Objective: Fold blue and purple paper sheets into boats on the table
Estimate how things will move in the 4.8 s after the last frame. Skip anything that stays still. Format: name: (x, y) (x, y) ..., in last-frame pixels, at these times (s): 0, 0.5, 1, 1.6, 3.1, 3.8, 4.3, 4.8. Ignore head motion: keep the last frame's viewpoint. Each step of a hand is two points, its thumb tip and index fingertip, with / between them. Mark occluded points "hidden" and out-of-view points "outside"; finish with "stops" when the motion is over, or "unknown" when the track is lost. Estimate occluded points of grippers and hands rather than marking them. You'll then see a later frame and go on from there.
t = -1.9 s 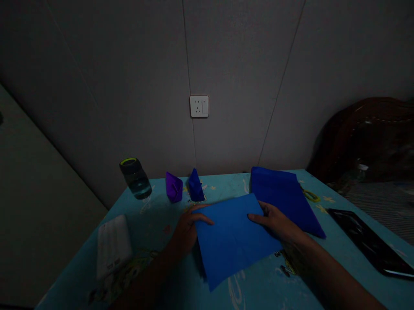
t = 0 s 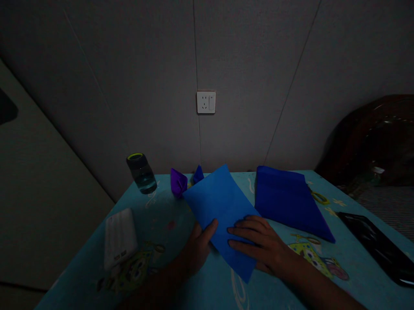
light blue origami paper sheet: (225, 217) (227, 207) (227, 217) (234, 251) (223, 243) (225, 242) (226, 243) (230, 243)
right hand: (244, 262)/(229, 244) (243, 224)/(245, 233) (258, 218)/(259, 239) (242, 226)/(242, 216) (241, 280)/(226, 241) (241, 253)/(236, 250) (240, 237)/(238, 229) (242, 247)/(234, 237)

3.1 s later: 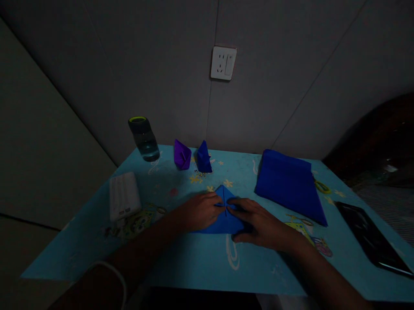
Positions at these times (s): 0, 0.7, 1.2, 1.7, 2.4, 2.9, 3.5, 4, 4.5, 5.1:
light blue origami paper sheet: (222, 214) (224, 212) (224, 214) (228, 214) (231, 210) (233, 224) (248, 184) (245, 186) (242, 188) (244, 196)
left hand: (222, 217)/(228, 217) (209, 234)/(216, 223) (215, 210)/(224, 206) (221, 215)/(225, 212) (215, 201)/(221, 197) unknown
right hand: (235, 244)/(225, 212) (238, 224)/(233, 220) (238, 210)/(237, 204) (239, 219)/(233, 210) (251, 203)/(241, 198) (260, 204)/(249, 200) (273, 179)/(269, 183) (269, 180)/(264, 182) (269, 183)/(274, 173) (274, 191)/(276, 186)

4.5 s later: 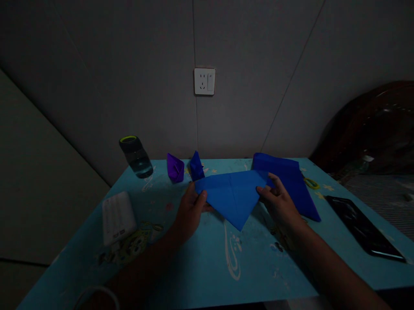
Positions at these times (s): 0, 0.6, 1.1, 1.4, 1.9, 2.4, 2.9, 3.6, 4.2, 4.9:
light blue origami paper sheet: (234, 195) (236, 202) (237, 200) (237, 193) (232, 184) (230, 181) (227, 181) (218, 186) (221, 191) (226, 214)
left hand: (209, 191)/(206, 182) (209, 203)/(212, 193) (208, 198)/(211, 187) (208, 192)/(208, 181) (203, 190)/(205, 183) (207, 195)/(210, 179) (206, 196)/(210, 181) (228, 212)/(229, 214) (223, 200)/(225, 197) (214, 196)/(217, 184)
right hand: (258, 187)/(263, 176) (263, 194)/(265, 189) (268, 192)/(266, 189) (266, 191)/(262, 181) (263, 185)/(265, 204) (258, 184)/(255, 199) (252, 197)/(246, 183) (231, 216)/(219, 202) (237, 211)/(229, 203) (244, 216)/(237, 214)

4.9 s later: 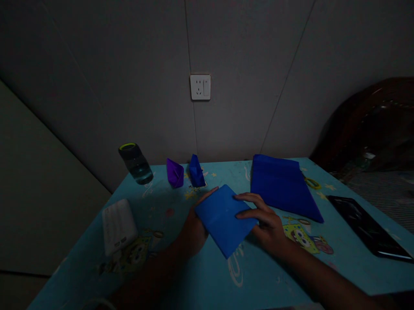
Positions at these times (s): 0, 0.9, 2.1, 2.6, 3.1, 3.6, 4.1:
light blue origami paper sheet: (226, 219) (231, 222) (231, 207) (231, 201) (234, 200) (232, 197) (237, 208)
left hand: (213, 200)/(216, 188) (225, 214)/(224, 192) (217, 212)/(224, 208) (216, 213)/(228, 211) (222, 212)/(227, 207) (221, 206)/(215, 193) (209, 210)/(218, 200)
right hand: (244, 220)/(237, 218) (237, 213)/(235, 205) (248, 202)/(246, 204) (254, 194)/(243, 198) (250, 195)/(251, 207) (246, 202)/(246, 203) (251, 207)/(249, 204)

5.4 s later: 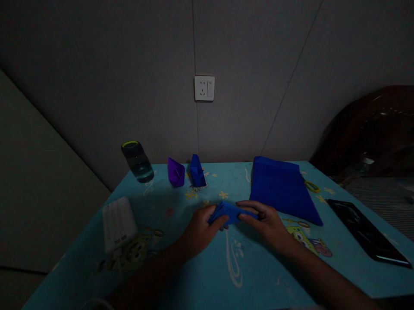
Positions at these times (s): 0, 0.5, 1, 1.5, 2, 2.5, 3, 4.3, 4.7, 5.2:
light blue origami paper sheet: (230, 213) (230, 208) (224, 216) (232, 210) (232, 217) (232, 206) (228, 216) (232, 226) (238, 235) (233, 210)
left hand: (227, 214)/(226, 218) (218, 205)/(218, 189) (217, 218)/(230, 203) (234, 227)/(233, 201) (227, 218)/(231, 200) (214, 207)/(222, 192) (231, 220)/(229, 203) (230, 229)/(230, 224) (231, 225)/(231, 217) (220, 214)/(215, 204)
right hand: (241, 214)/(237, 203) (231, 225)/(227, 228) (224, 233)/(228, 220) (233, 224)/(235, 214) (237, 224)/(237, 210) (252, 210)/(238, 207) (244, 215)/(233, 205) (230, 223)/(232, 221) (244, 216)/(243, 215) (260, 200)/(256, 198)

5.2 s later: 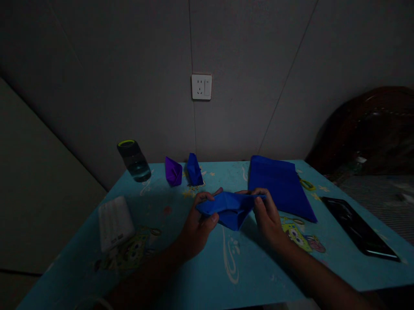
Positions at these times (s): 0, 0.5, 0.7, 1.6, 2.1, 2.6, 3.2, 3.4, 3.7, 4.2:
light blue origami paper sheet: (230, 208) (229, 208) (234, 208) (229, 223) (232, 215) (233, 226) (235, 223) (229, 207) (233, 209) (240, 207)
left hand: (216, 212)/(212, 202) (211, 204)/(218, 202) (222, 216)/(230, 208) (226, 217)/(235, 211) (233, 224)/(238, 225) (236, 233)/(236, 239) (233, 229)/(231, 236) (229, 215)/(231, 221) (231, 213)/(233, 225) (233, 221)/(228, 231)
right hand: (256, 197)/(252, 196) (246, 210)/(243, 199) (247, 208)/(244, 201) (234, 220)/(231, 213) (238, 204)/(239, 217) (243, 198)/(238, 206) (253, 189)/(246, 202) (240, 206)/(238, 227) (230, 220)/(240, 249) (243, 206)/(247, 237)

